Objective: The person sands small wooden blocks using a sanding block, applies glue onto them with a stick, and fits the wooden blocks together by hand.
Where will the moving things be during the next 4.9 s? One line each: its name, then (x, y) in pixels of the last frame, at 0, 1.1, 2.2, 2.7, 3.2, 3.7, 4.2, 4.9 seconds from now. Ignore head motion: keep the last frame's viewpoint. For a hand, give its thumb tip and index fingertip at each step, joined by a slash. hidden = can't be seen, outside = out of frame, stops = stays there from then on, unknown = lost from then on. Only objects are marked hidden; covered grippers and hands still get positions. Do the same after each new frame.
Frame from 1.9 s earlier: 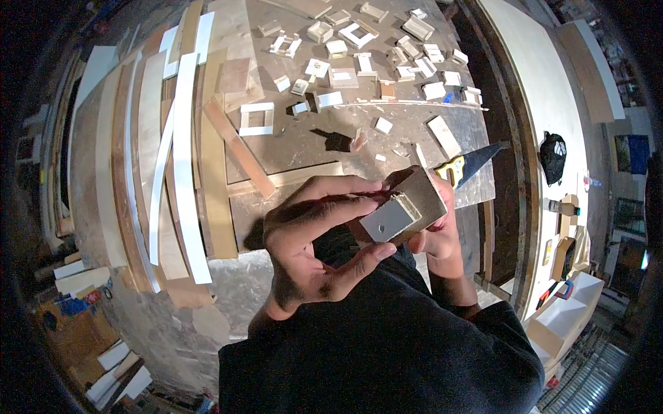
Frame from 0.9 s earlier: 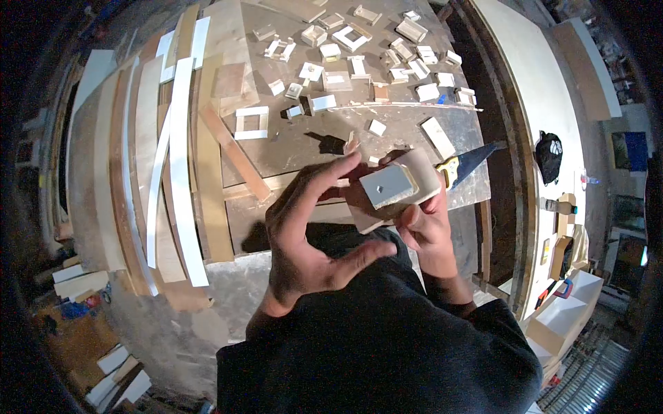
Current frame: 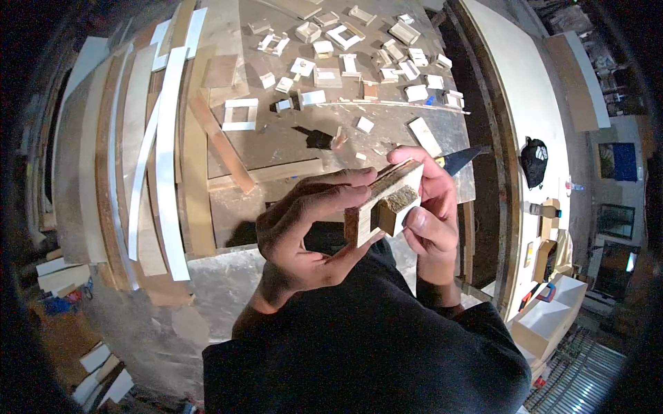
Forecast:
wooden base with a white-topped block attached: (385, 202) (390, 234) (433, 236) (474, 224) (481, 198) (459, 162) (399, 168) (386, 174)
left hand: (376, 228)/(365, 189) (377, 220)/(387, 199) (427, 238)/(406, 193) (466, 226)/(446, 189) (475, 200)/(461, 171) (456, 171)/(446, 147) (393, 177)/(376, 146) (390, 180)/(340, 142)
right hand: (410, 215)/(392, 150) (416, 245)/(408, 199) (456, 243)/(447, 208) (487, 226)/(488, 204) (493, 200)/(493, 164) (475, 182)/(472, 147) (405, 158)/(404, 152) (361, 158)/(364, 151)

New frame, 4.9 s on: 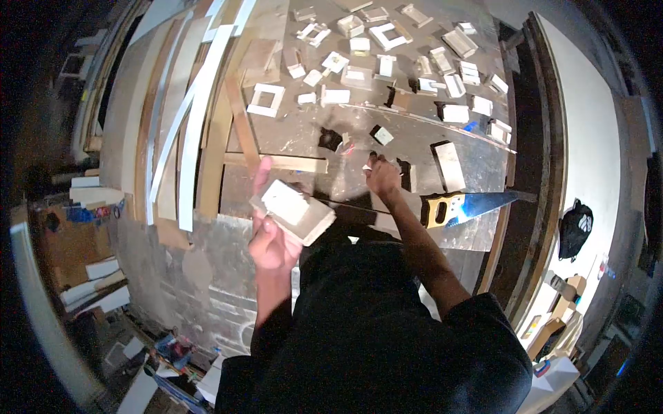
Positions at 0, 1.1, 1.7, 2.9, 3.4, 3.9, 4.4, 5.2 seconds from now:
wooden base with a white-topped block attached: (293, 210) (347, 263) (348, 289) (356, 287) (347, 285) (339, 293) (346, 296) (361, 288)
small thin wooden stick: (368, 168) (364, 304) (368, 321) (384, 310) (383, 308) (392, 306) (399, 307) (389, 311)
left hand: (271, 222)/(268, 164) (367, 293)/(327, 235) (366, 317)/(323, 262) (376, 313)/(331, 260) (367, 311)/(322, 260) (363, 318)/(313, 265) (370, 323)/(322, 267) (379, 310)/(341, 263)
right hand: (367, 171)/(373, 164) (385, 315)/(392, 315) (388, 331)/(397, 329) (400, 324)/(409, 323) (399, 323)/(412, 320) (406, 322)/(422, 318) (414, 321)/(430, 314) (405, 329)/(417, 325)

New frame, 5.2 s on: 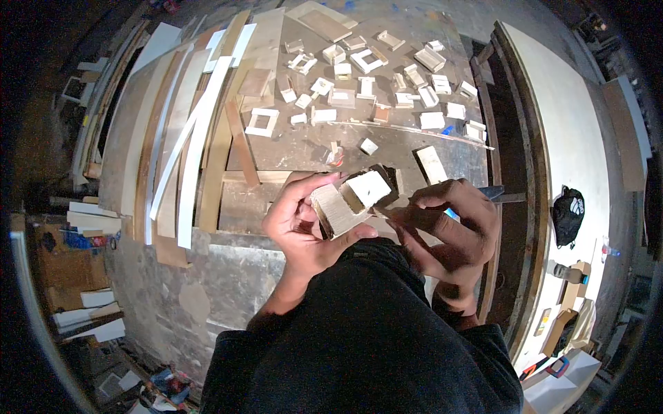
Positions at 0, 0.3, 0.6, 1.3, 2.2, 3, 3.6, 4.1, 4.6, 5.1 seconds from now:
wooden base with a white-topped block attached: (352, 200) (360, 200) (363, 201) (356, 195) (362, 222) (380, 223) (390, 230) (385, 231) (385, 235) (382, 242)
small thin wooden stick: (379, 213) (377, 222) (390, 216) (419, 214) (417, 221) (412, 203) (430, 205) (404, 201) (384, 209) (386, 219)
left hand: (372, 227)/(332, 175) (378, 227)/(341, 175) (380, 228)/(343, 176) (366, 231)/(332, 168) (331, 221)/(364, 190) (358, 239)/(379, 195) (374, 246)/(369, 211) (371, 242)/(366, 212) (373, 229)/(386, 227) (367, 232)/(377, 242)
right hand: (399, 238)/(407, 220) (400, 243)/(406, 228) (410, 238)/(419, 221) (430, 231)/(436, 206) (426, 232)/(431, 216) (425, 217)/(430, 203) (443, 211)/(444, 193) (406, 208)/(405, 189) (392, 205)/(382, 192) (403, 211)/(383, 207)

